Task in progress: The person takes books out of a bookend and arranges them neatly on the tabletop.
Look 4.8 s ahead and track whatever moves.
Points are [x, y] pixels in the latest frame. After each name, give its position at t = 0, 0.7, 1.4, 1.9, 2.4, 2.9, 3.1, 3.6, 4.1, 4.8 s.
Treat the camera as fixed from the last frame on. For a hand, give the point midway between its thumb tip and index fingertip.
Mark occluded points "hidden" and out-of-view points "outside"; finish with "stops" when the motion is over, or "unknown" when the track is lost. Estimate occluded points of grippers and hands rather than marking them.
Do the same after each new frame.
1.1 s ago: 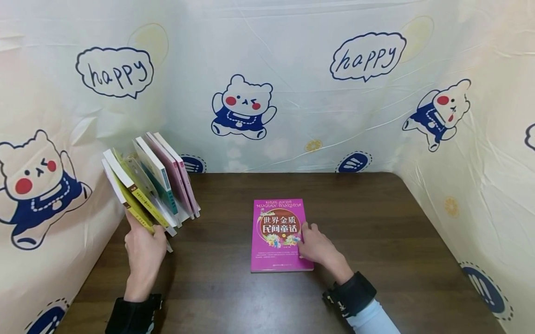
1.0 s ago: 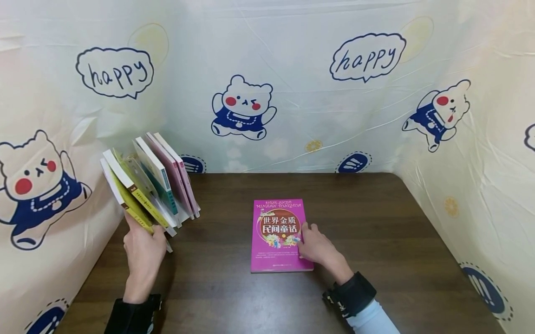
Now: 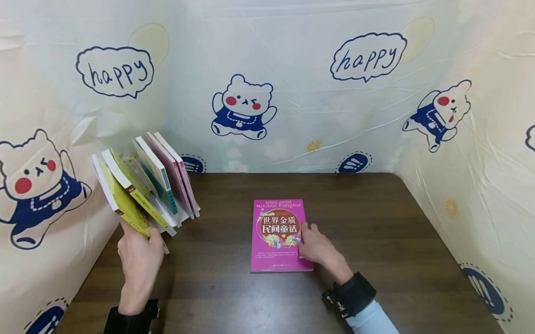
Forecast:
yellow book with a cartoon lion on the cover: [125, 202] [121, 202] [116, 202] [112, 203] [115, 205] [113, 206] [112, 206] [115, 209] [139, 207] [165, 206]
left hand: [129, 215] [127, 217] [122, 220] [122, 224] [126, 229] [127, 230] [127, 231] [127, 238] [148, 242] [166, 237]

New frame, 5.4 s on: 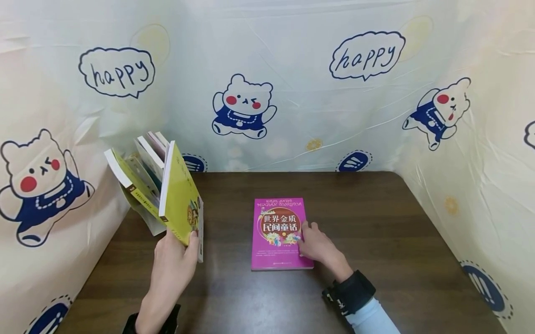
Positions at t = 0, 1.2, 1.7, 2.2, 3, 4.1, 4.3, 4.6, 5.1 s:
yellow book with a cartoon lion on the cover: [182, 199] [203, 199] [215, 201] [226, 203] [237, 206] [243, 207] [244, 208] [246, 209] [252, 210]
left hand: [182, 229] [201, 222] [211, 225] [221, 225] [231, 226] [237, 222] [239, 223] [241, 223] [245, 223]
right hand: [293, 233] [293, 233] [292, 233] [293, 233] [293, 233] [284, 218] [281, 214] [274, 210] [267, 207]

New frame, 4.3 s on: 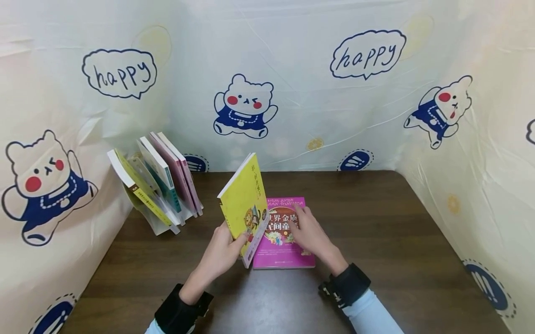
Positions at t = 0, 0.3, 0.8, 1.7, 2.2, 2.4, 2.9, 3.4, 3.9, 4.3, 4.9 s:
yellow book with a cartoon lion on the cover: [246, 207] [248, 208] [253, 209] [256, 212] [258, 212] [257, 212] [257, 211] [259, 211] [262, 211] [264, 214] [269, 215]
left hand: [241, 222] [243, 222] [246, 222] [246, 219] [242, 215] [241, 215] [236, 210] [236, 209] [234, 207] stops
right hand: [283, 214] [275, 210] [269, 206] [270, 208] [272, 212] [273, 212] [274, 210] [275, 211] [277, 214] stops

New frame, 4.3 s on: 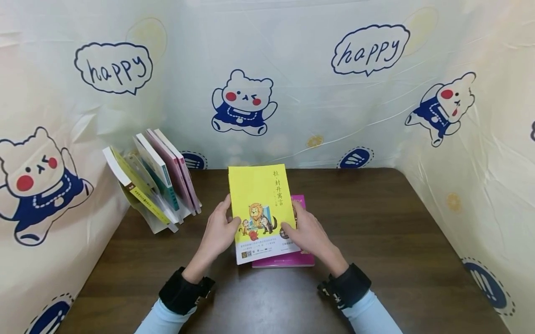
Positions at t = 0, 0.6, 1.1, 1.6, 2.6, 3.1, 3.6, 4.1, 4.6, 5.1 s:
yellow book with a cartoon lion on the cover: [263, 212] [268, 214] [270, 216] [274, 218] [279, 221] [281, 223] stops
left hand: [228, 204] [232, 205] [234, 207] [239, 207] [248, 221] [250, 223] stops
right hand: [276, 214] [280, 215] [281, 219] [286, 220] [291, 223] [294, 226] [295, 229] stops

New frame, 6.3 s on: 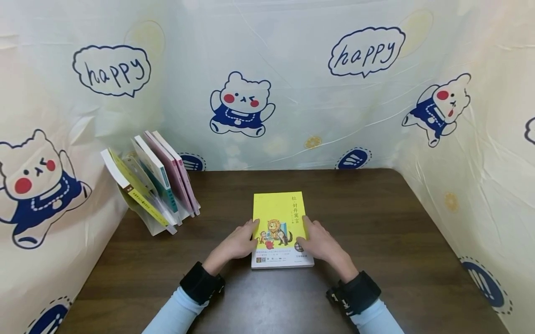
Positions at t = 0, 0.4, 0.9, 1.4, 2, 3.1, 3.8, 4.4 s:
left hand: [251, 230] [251, 234] [250, 240] [227, 218] [189, 212] [146, 205] [138, 201] [138, 202]

